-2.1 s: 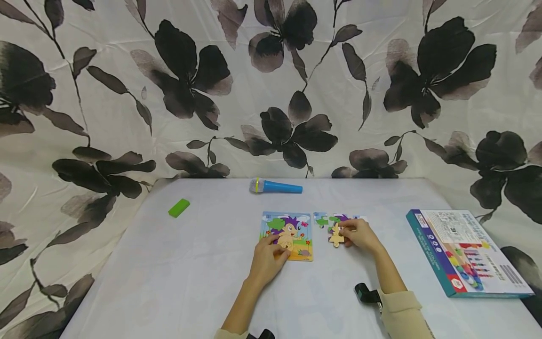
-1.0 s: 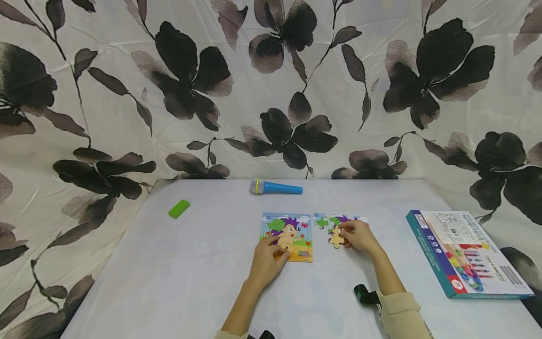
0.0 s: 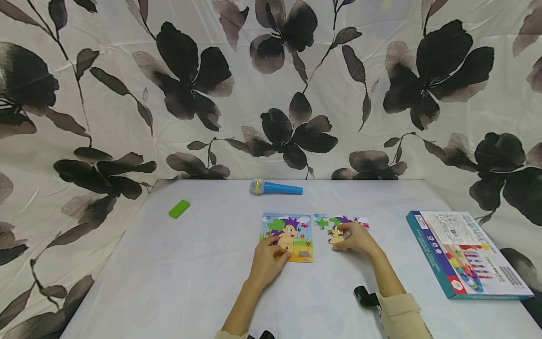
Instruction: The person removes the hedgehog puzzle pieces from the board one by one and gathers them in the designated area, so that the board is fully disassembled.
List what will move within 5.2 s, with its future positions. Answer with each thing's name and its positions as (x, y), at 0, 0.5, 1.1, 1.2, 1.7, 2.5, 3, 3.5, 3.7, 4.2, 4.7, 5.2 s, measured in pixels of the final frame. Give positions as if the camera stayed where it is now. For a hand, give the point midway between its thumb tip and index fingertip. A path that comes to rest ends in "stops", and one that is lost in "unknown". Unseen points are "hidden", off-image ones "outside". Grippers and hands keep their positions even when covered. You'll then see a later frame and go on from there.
right hand: (326, 237) (326, 238) (327, 237) (327, 237) (326, 236) (328, 235) (329, 236) (328, 239) (328, 239) (319, 228) (288, 222) (271, 227)

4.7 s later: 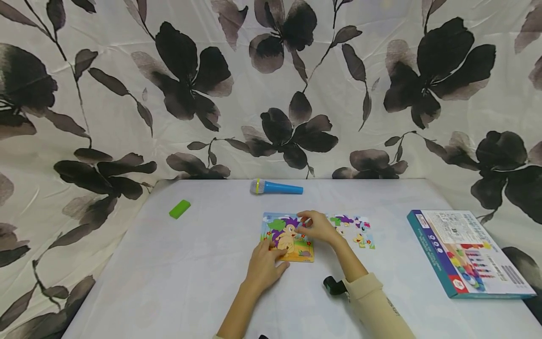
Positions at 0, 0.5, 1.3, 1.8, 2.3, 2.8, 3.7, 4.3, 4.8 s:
puzzle piece with purple spines and flowers: (271, 235) (271, 235) (272, 235) (272, 235) (273, 237) (272, 235) (315, 231) (322, 235) (318, 237)
right hand: (288, 222) (271, 227) (269, 233) (269, 233) (269, 229) (268, 226) (308, 221) (317, 225) (306, 236)

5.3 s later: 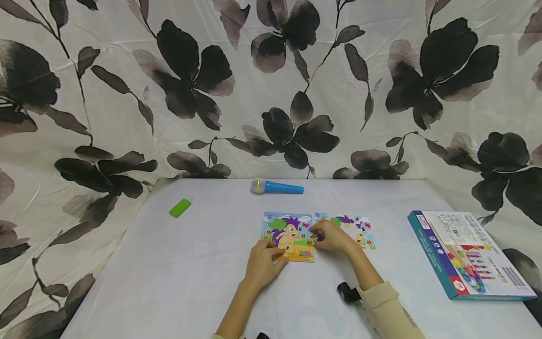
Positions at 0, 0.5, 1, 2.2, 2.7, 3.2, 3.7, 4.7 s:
right hand: (304, 237) (308, 236) (310, 237) (331, 238) (326, 237) (330, 237) (333, 239) (294, 245)

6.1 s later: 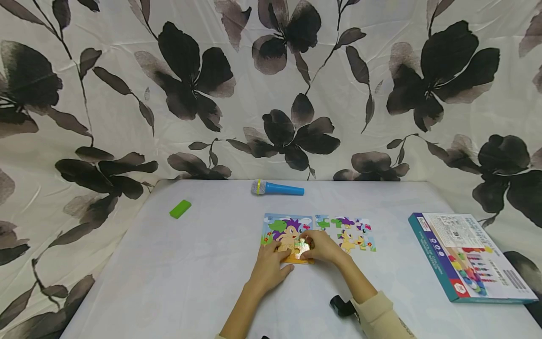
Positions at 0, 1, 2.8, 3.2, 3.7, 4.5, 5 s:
corner puzzle piece with purple rock: (302, 249) (341, 251) (333, 261) stops
right hand: (292, 246) (331, 242) (320, 260) (320, 261) (321, 256) (283, 242) (277, 250)

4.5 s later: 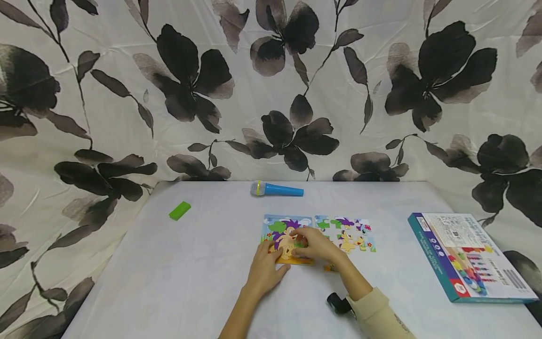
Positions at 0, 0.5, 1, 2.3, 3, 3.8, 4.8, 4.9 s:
orange puzzle piece with hedgehog feet: (288, 256) (286, 256) (286, 255) (296, 251) (337, 254) (358, 257) stops
right hand: (283, 243) (277, 251) (276, 250) (291, 243) (328, 246) (349, 249) (349, 256) (349, 257)

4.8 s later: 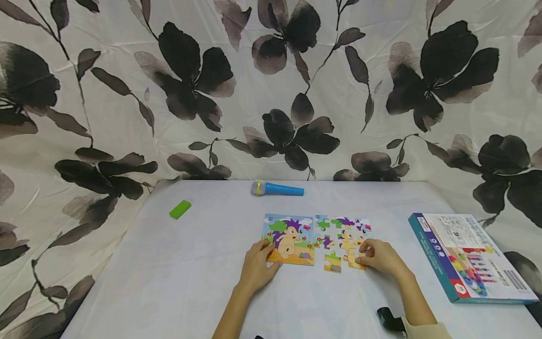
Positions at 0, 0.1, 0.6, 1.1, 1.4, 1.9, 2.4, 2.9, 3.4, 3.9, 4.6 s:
right hand: (349, 256) (349, 256) (350, 256) (350, 256) (350, 256) (337, 240) (286, 232) (263, 244) (260, 246) (262, 242) (267, 239)

